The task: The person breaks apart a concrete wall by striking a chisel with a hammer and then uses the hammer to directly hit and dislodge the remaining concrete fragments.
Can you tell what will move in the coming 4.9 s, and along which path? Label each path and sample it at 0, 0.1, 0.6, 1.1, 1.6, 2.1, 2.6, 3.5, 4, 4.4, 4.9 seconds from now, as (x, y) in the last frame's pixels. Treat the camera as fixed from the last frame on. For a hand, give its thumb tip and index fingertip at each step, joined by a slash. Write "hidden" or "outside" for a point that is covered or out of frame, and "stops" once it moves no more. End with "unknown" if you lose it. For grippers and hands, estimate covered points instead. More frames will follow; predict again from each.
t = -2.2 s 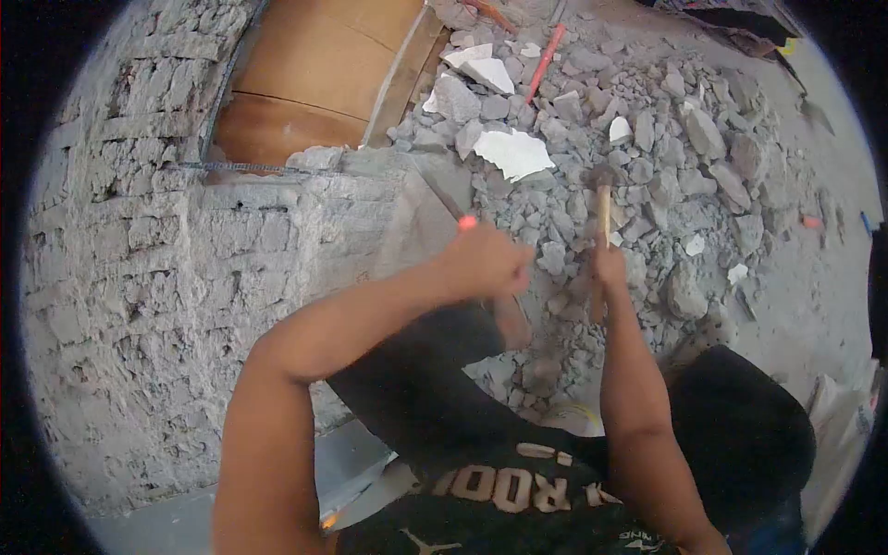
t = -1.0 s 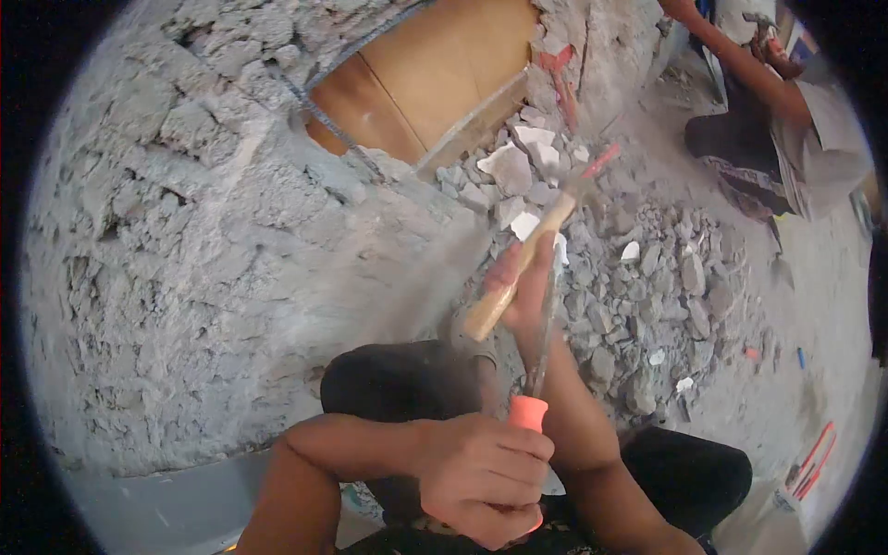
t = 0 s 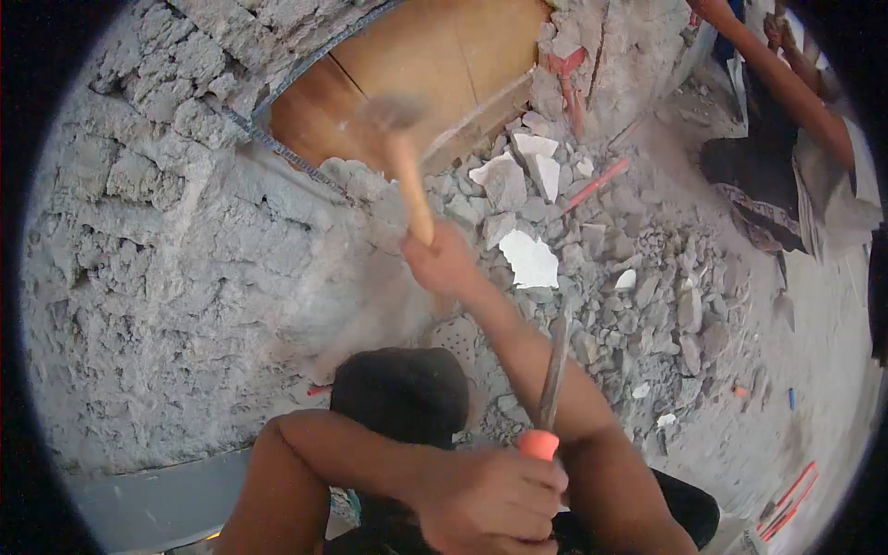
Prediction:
claw hammer with wooden handle: (411, 180) (433, 214) (460, 178) (495, 211) (502, 189) (591, 284) (481, 275) (551, 385) (545, 375) stops
steel chisel with orange grip and guard: (540, 441) (558, 424) (556, 375) (528, 359) (533, 346) (522, 383) (494, 430) (530, 431) (410, 354) (417, 335) (438, 300)
left hand: outside/(547, 545) (559, 549)/(561, 530) (574, 505)/(573, 489) (547, 485)/(549, 470) (555, 452)/(568, 440) (548, 482)/(553, 470) (519, 528)/(524, 521) (537, 448)/(559, 421) (440, 375)/(449, 363) (446, 351)/(448, 335) (468, 335)/(466, 319)
right hand: (417, 246)/(422, 241) (452, 256)/(458, 250) (447, 235)/(449, 241) (510, 246)/(516, 242) (508, 202)/(519, 220) (587, 303)/(589, 324) (492, 303)/(497, 313) (540, 391)/(548, 389) (546, 385)/(550, 397) (545, 387)/(550, 398) (539, 389)/(549, 394)

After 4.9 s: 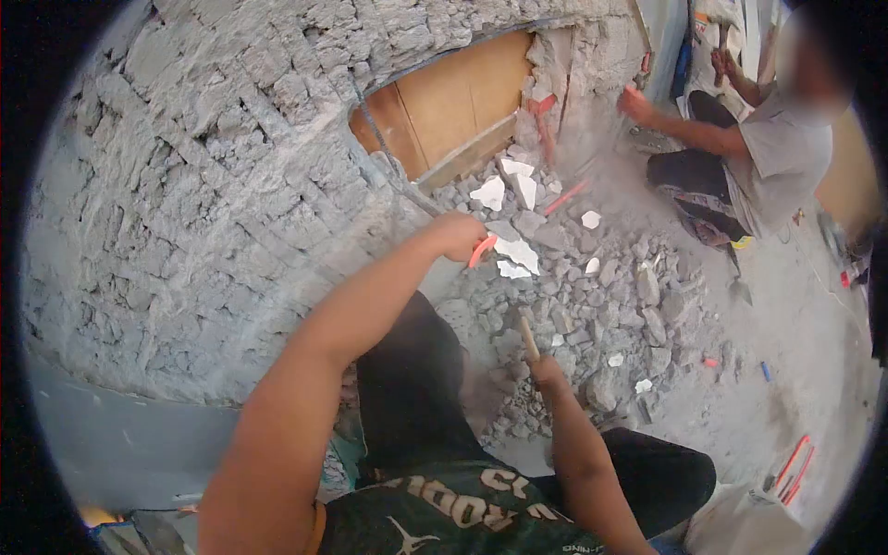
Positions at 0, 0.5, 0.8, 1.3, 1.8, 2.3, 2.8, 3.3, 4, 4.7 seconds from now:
claw hammer with wooden handle: (529, 337) (527, 344) (522, 338) (511, 282) (534, 315) (551, 289) (612, 342) (628, 351) (635, 384) (554, 341)
steel chisel with orange grip and guard: (458, 232) (467, 251) (441, 261) (413, 248) (442, 243) (450, 251) (454, 238) (457, 236) (454, 224) (457, 232)
left hand: (477, 257)/(475, 248) (485, 273)/(491, 264) (461, 277)/(473, 268) (433, 254)/(433, 235) (465, 253)/(466, 233) (472, 262)/(473, 245) (472, 248)/(475, 230) (471, 245)/(476, 223) (473, 232)/(479, 206) (473, 241)/(484, 214)
right hand: (526, 351)/(535, 361) (531, 361)/(536, 364) (520, 361)/(526, 365) (498, 314)/(509, 317) (489, 316)/(495, 326) (519, 294)/(521, 309) (536, 306)/(534, 321) (543, 314)/(543, 325) (554, 330)/(536, 338) (504, 335)/(502, 341)

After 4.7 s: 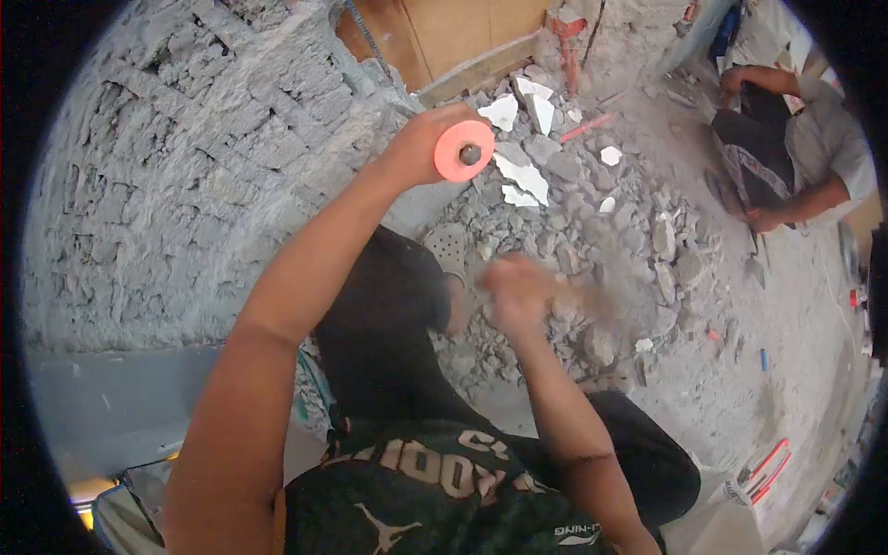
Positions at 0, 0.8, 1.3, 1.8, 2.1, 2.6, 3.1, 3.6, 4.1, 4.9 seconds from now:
claw hammer with wooden handle: (562, 294) (524, 243) (506, 236) (512, 230) (530, 261) (609, 277) (590, 299) (582, 270) (569, 216) (674, 256)
steel chisel with orange grip and guard: (454, 147) (456, 138) (452, 138) (452, 136) (432, 135) (469, 182) (445, 163) (440, 149) (460, 135) (471, 119)
left hand: (473, 159)/(490, 128) (480, 152)/(492, 118) (476, 151)/(484, 124) (468, 146)/(471, 125) (461, 154)/(464, 134) (491, 204)/(496, 181) (472, 184)/(471, 158) (468, 164)/(465, 140) (488, 149)/(479, 118) (498, 133)/(497, 94)
right hand: (502, 279)/(499, 285) (491, 267)/(492, 273) (478, 260)/(478, 271) (478, 274)/(479, 279) (480, 261)/(486, 259) (541, 249)/(542, 262) (512, 262)/(515, 273) (498, 259)/(501, 273) (511, 247)/(511, 264) (575, 261)/(578, 262)

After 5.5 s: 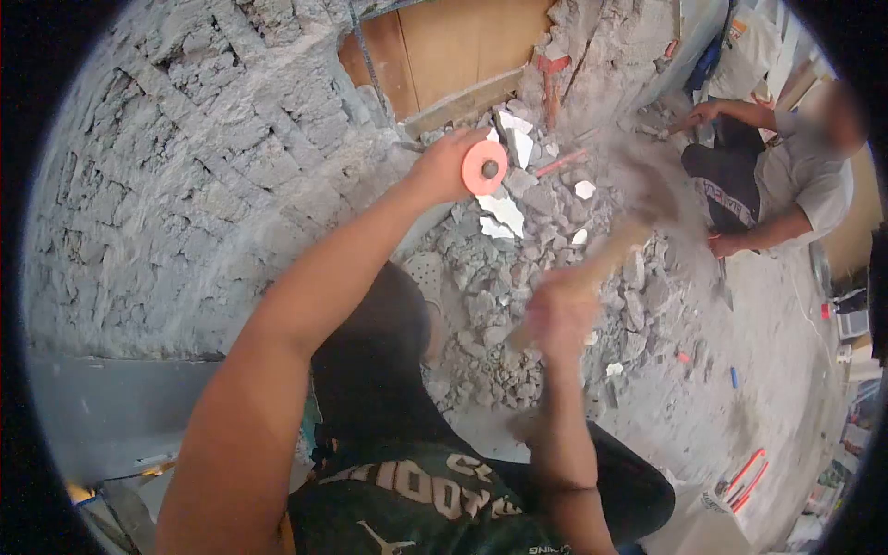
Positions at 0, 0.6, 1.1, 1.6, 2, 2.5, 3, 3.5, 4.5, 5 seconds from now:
claw hammer with wooden handle: (610, 254) (653, 275) (495, 267) (588, 304) (720, 332) (523, 260) (609, 246) (597, 243) (613, 243) (639, 312)
steel chisel with orange grip and guard: (466, 162) (466, 160) (459, 159) (462, 156) (460, 155) (459, 152) (464, 185) (446, 248) (437, 202) (276, 159)
left hand: (488, 174)/(488, 126) (485, 171)/(485, 123) (484, 163)/(484, 129) (483, 167)/(485, 137) (479, 164)/(478, 137) (478, 171)/(480, 143) (495, 206)/(488, 193) (451, 277)/(453, 267) (450, 226)/(460, 214) (243, 153)/(251, 163)
right hand: (547, 280)/(546, 287) (585, 282)/(578, 291) (474, 292)/(474, 306) (518, 301)/(518, 313) (654, 304)/(645, 316) (498, 294)/(498, 306) (574, 259)/(570, 270) (570, 258)/(568, 272) (570, 260)/(566, 274) (580, 260)/(573, 265)

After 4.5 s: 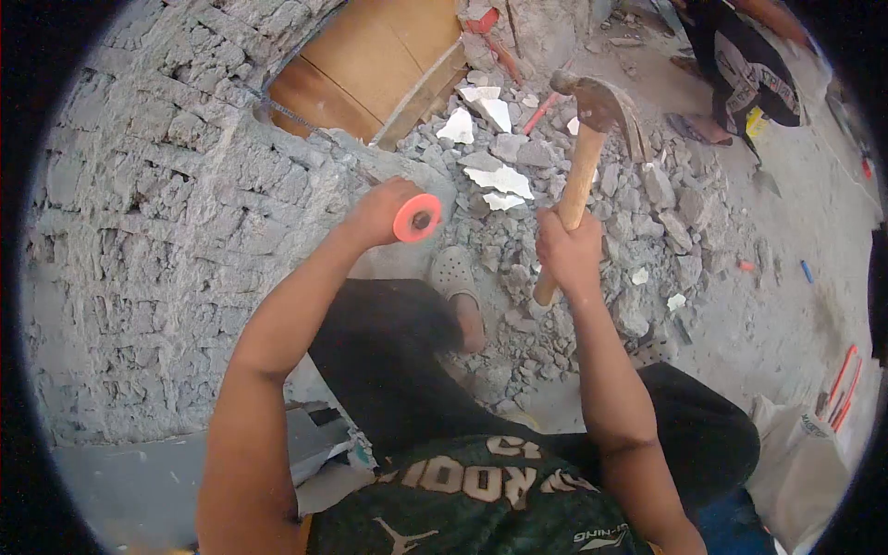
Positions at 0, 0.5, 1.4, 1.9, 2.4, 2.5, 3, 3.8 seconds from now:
claw hammer with wooden handle: (583, 169) (589, 240) (401, 198) (511, 171) (388, 205) (398, 200) (534, 267) (525, 279)
steel chisel with orange grip and guard: (400, 205) (235, 240) (238, 252) (240, 261) (247, 252) (253, 246) (292, 201) (297, 149)
left hand: (422, 222)/(426, 207) (207, 248)/(219, 251) (240, 249)/(239, 257) (270, 241)/(261, 249) (275, 233)/(266, 237) (283, 231)/(274, 226) (308, 177)/(311, 163) (318, 133)/(311, 124)
right hand: (543, 207)/(546, 223) (505, 208)/(503, 216) (393, 224)/(397, 227) (434, 183)/(436, 185) (391, 225)/(400, 220) (403, 223)/(412, 219) (523, 288)/(535, 291) (521, 306)/(534, 308)

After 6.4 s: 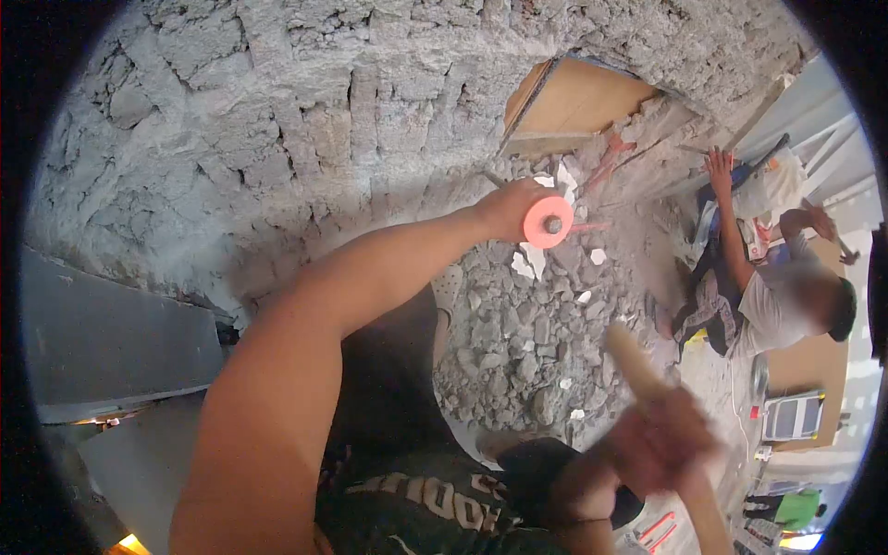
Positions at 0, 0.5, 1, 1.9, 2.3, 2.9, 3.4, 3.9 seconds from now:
claw hammer with wooden handle: (690, 479) (735, 485) (724, 413) (562, 301) (602, 332) (611, 342) (628, 345) (625, 338)
steel chisel with orange grip and guard: (531, 211) (531, 210) (532, 209) (532, 209) (538, 216) (587, 157) (526, 299) (590, 153)
left hand: (548, 232)/(558, 208) (549, 230)/(555, 206) (550, 230)/(556, 206) (553, 231)/(559, 209) (552, 237)/(563, 216) (604, 177)/(599, 169) (523, 323)/(530, 317) (618, 159)/(607, 157)
right hand: (669, 419)/(650, 426) (737, 462)/(718, 463) (662, 366)/(658, 368) (552, 342)/(550, 349) (570, 348)/(569, 357) (583, 346)/(578, 354) (605, 346)/(596, 354) (613, 343)/(594, 360)

